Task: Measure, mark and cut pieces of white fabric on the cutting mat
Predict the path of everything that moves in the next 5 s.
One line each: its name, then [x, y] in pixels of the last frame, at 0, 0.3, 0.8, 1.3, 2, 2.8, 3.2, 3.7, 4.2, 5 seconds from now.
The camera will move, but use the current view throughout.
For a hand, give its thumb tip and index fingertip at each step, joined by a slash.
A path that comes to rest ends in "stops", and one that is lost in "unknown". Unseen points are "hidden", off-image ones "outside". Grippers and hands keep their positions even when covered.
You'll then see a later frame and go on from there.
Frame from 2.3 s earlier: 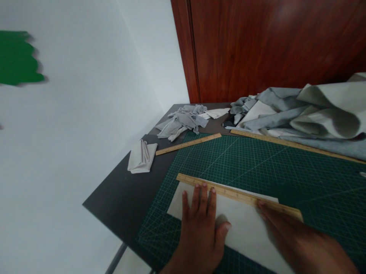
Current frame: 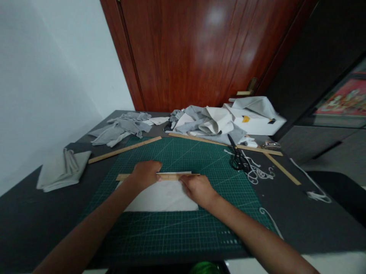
pink tailor's chalk: hidden hidden hidden hidden hidden hidden hidden [203, 161] [203, 160] [195, 163]
right hand: [187, 184]/[183, 183] [187, 184]/[182, 181] [185, 186]/[182, 179] [187, 187]/[182, 179] [189, 189]/[181, 179] [189, 189]/[181, 179] [189, 189]/[181, 178] [200, 160]/[202, 156] [197, 161]/[201, 156] [191, 159]/[194, 159]

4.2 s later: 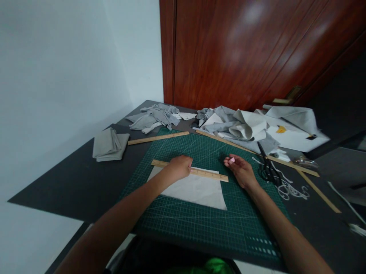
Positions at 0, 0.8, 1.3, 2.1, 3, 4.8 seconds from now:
pink tailor's chalk: [232, 161] [222, 161] [196, 165] [193, 168] [217, 172] [167, 212]
right hand: [227, 160]/[229, 156] [220, 157]/[222, 158] [198, 165]/[194, 167] [196, 168]/[193, 171] [217, 172]/[217, 175] [176, 212]/[166, 217]

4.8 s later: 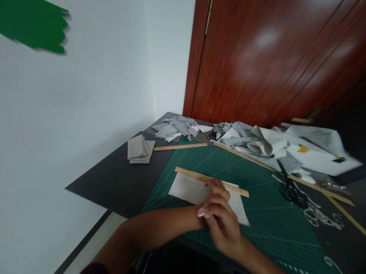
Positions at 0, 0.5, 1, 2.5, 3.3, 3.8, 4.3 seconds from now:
pink tailor's chalk: [201, 212] [188, 254] [195, 170] [203, 176] [215, 179] [225, 177] [235, 165]
right hand: [208, 214]/[202, 216] [193, 250]/[189, 250] [193, 169]/[195, 171] [208, 177]/[206, 179] [218, 179]/[218, 183] [226, 176]/[223, 179] [237, 164]/[235, 168]

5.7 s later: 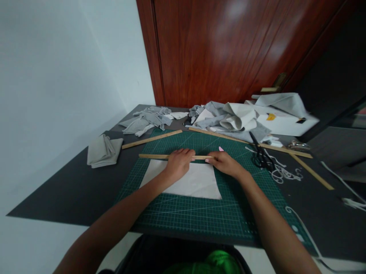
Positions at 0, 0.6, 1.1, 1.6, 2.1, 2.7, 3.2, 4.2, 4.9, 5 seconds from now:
short wooden ruler: [174, 157] [187, 144] [186, 150] stops
rectangular white fabric piece: [186, 179] [186, 179] [179, 179] [180, 175] [176, 166] [172, 165] [176, 160] [181, 158] [162, 133] [162, 135]
black scissors: [260, 153] [260, 153] [257, 144] [258, 148] [261, 142] [207, 150] [216, 146] [212, 145] [197, 159] [194, 161]
left hand: [192, 158]/[193, 159] [199, 170]/[194, 162] [192, 164]/[190, 164] [186, 157]/[189, 158] [178, 152]/[190, 148] [182, 150]/[180, 151] [179, 143]/[179, 147] [191, 150]/[200, 152] [159, 130]/[164, 125] [159, 130]/[167, 126]
right hand: [206, 158]/[209, 164] [205, 153]/[206, 155] [252, 146]/[253, 143] [257, 158]/[256, 150] [252, 148]/[267, 139] [206, 159]/[203, 154] [206, 155]/[209, 150] [203, 158]/[208, 145] unknown

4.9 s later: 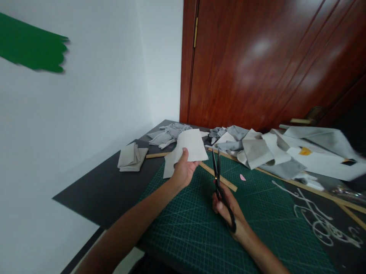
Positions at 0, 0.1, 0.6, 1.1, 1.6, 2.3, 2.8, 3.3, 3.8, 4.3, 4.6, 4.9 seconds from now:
rectangular white fabric piece: [185, 149] [185, 151] [187, 151] [189, 152] [189, 152] [189, 151] [189, 151] [189, 151] [189, 152] [196, 159] stops
left hand: [186, 146]/[190, 142] [186, 147]/[193, 143] [189, 148]/[195, 144] [192, 151]/[196, 146] [193, 151]/[196, 146] [193, 151]/[195, 146] [193, 151]/[196, 147] [194, 151]/[196, 147] [195, 151]/[197, 147] [202, 158]/[207, 155] [203, 159]/[207, 157] [206, 162]/[211, 159]

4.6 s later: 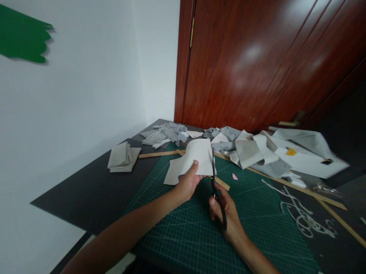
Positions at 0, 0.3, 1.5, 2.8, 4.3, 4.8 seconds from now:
left hand: [198, 160]/[202, 157] [200, 162]/[205, 159] [200, 162]/[206, 162] [200, 162]/[205, 161] [202, 165]/[210, 170] [202, 166]/[210, 170]

